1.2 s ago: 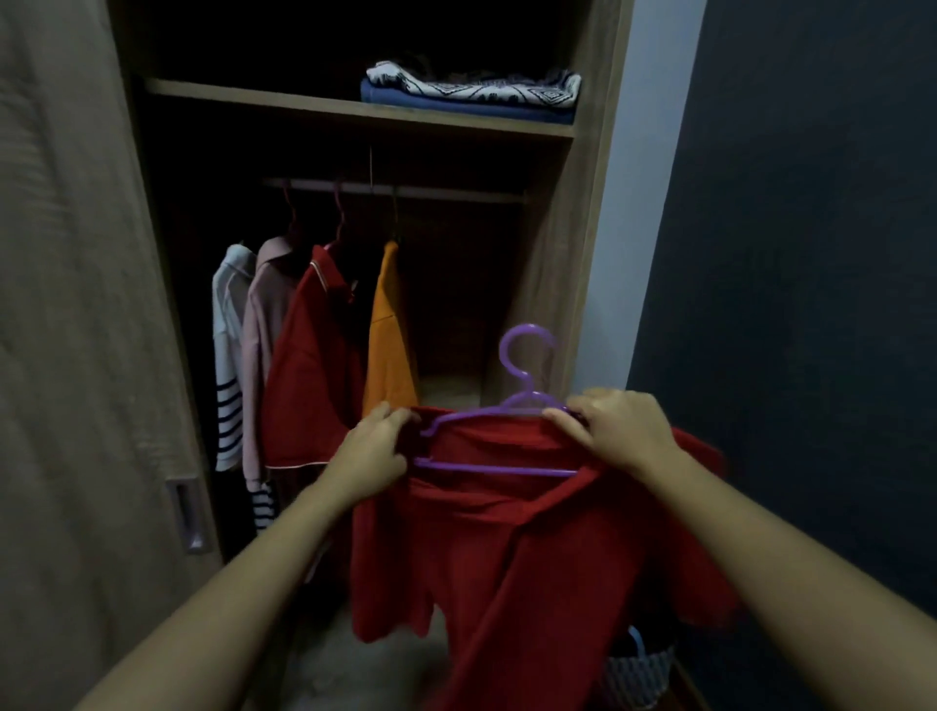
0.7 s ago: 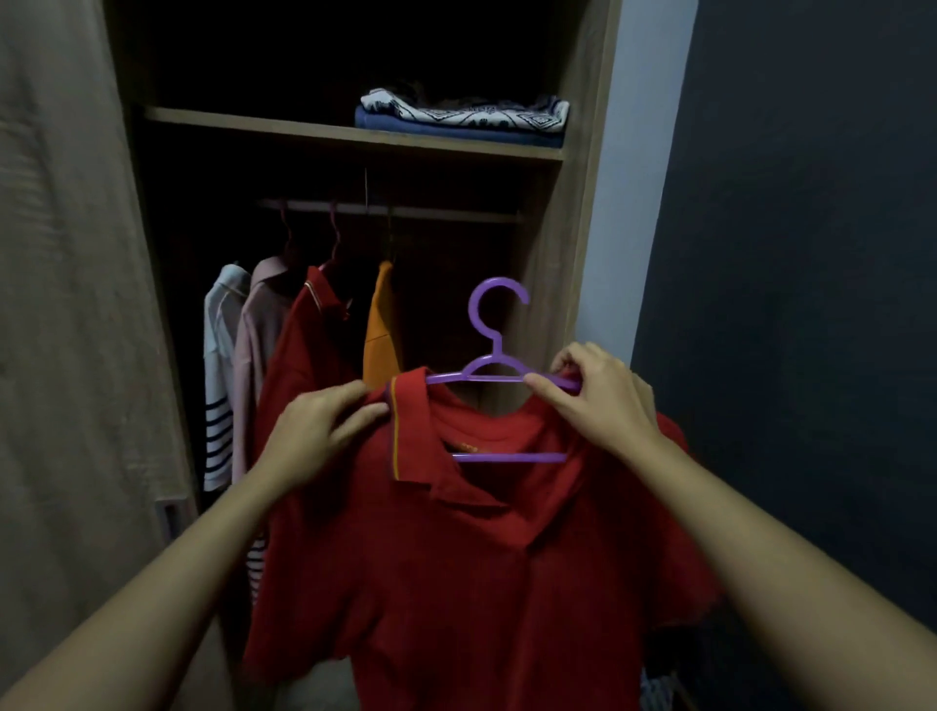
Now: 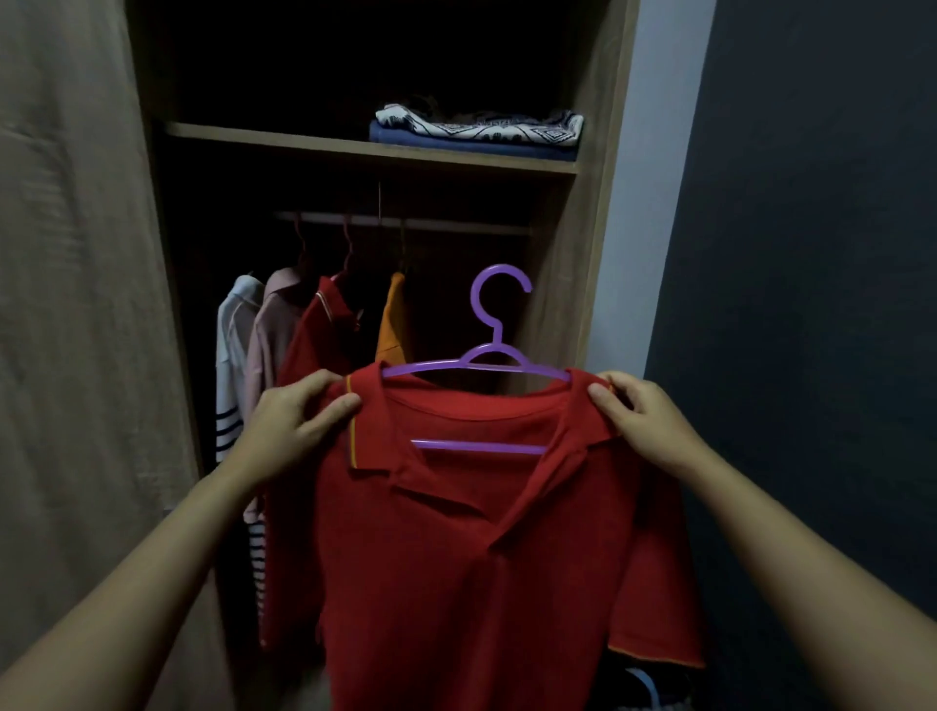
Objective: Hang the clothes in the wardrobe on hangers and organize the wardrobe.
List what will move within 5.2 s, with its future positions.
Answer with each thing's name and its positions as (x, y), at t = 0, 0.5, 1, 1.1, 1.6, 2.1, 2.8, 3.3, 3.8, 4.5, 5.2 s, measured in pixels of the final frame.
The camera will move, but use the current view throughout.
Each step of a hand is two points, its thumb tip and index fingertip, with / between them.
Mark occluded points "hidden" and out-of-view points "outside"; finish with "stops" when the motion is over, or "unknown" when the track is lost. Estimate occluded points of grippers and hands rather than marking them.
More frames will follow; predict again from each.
red polo shirt with yellow trim: (483, 564) (465, 546) (444, 534) (434, 532) (455, 534) (476, 430) (479, 362) (479, 382) (459, 391) stops
purple plastic hanger: (493, 362) (467, 352) (460, 332) (444, 332) (481, 362) (478, 309) (471, 248) (470, 254) (467, 257) hidden hidden
wooden sliding wardrobe door: (85, 352) (85, 352) (85, 352) (85, 352) (85, 352) (85, 352) (85, 352) (85, 352) (85, 352) (85, 352) outside
left hand: (352, 395)/(351, 401) (354, 377)/(347, 361) (356, 369)/(351, 362) (338, 366)/(335, 358) (432, 400)/(407, 396) (413, 302)/(384, 276) (431, 300)/(408, 265) (416, 307)/(398, 268) (414, 394)/(415, 385) (373, 444)/(364, 420) (161, 493)/(186, 455)
right hand: (587, 384)/(584, 400) (558, 385)/(556, 379) (543, 358)/(547, 359) (521, 360)/(534, 329) (461, 363)/(447, 379) (469, 348)/(466, 336) (469, 277)/(458, 270) (470, 283)/(476, 277) (468, 384)/(476, 377) (446, 458)/(462, 419) (211, 642)/(215, 587)

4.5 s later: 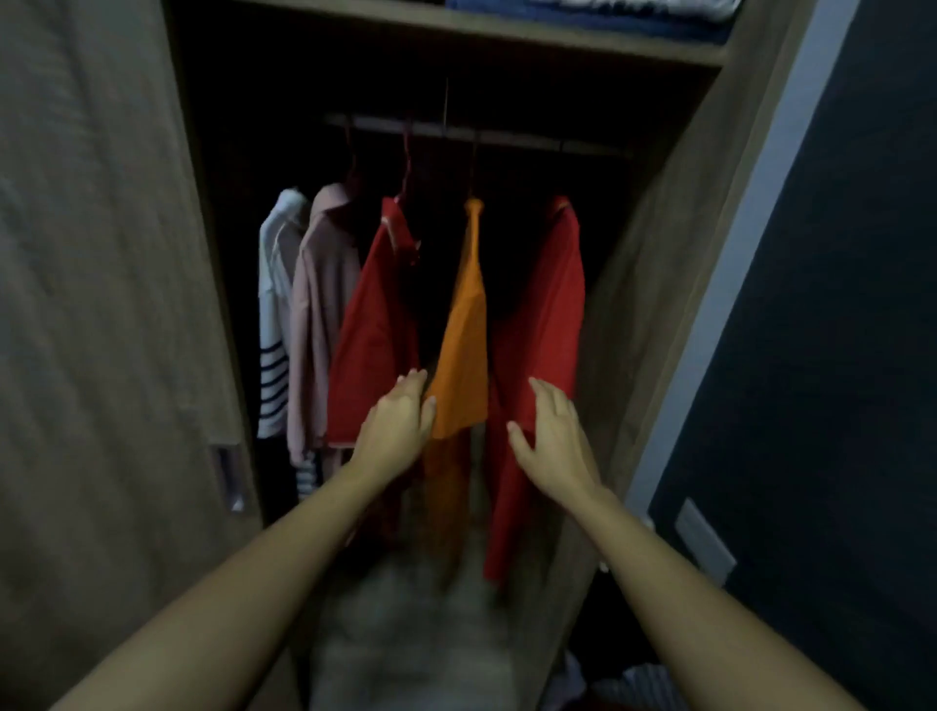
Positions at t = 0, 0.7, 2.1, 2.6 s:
wooden sliding wardrobe door: (110, 352) (20, 345) (351, 333) (459, 336)
left hand: (428, 400)/(417, 371) (200, 430)/(225, 390) (454, 420)/(484, 391) (576, 423)/(603, 402)
right hand: (511, 425)/(531, 380) (253, 582)/(257, 526) (471, 537)/(455, 510) (572, 536)/(560, 507)

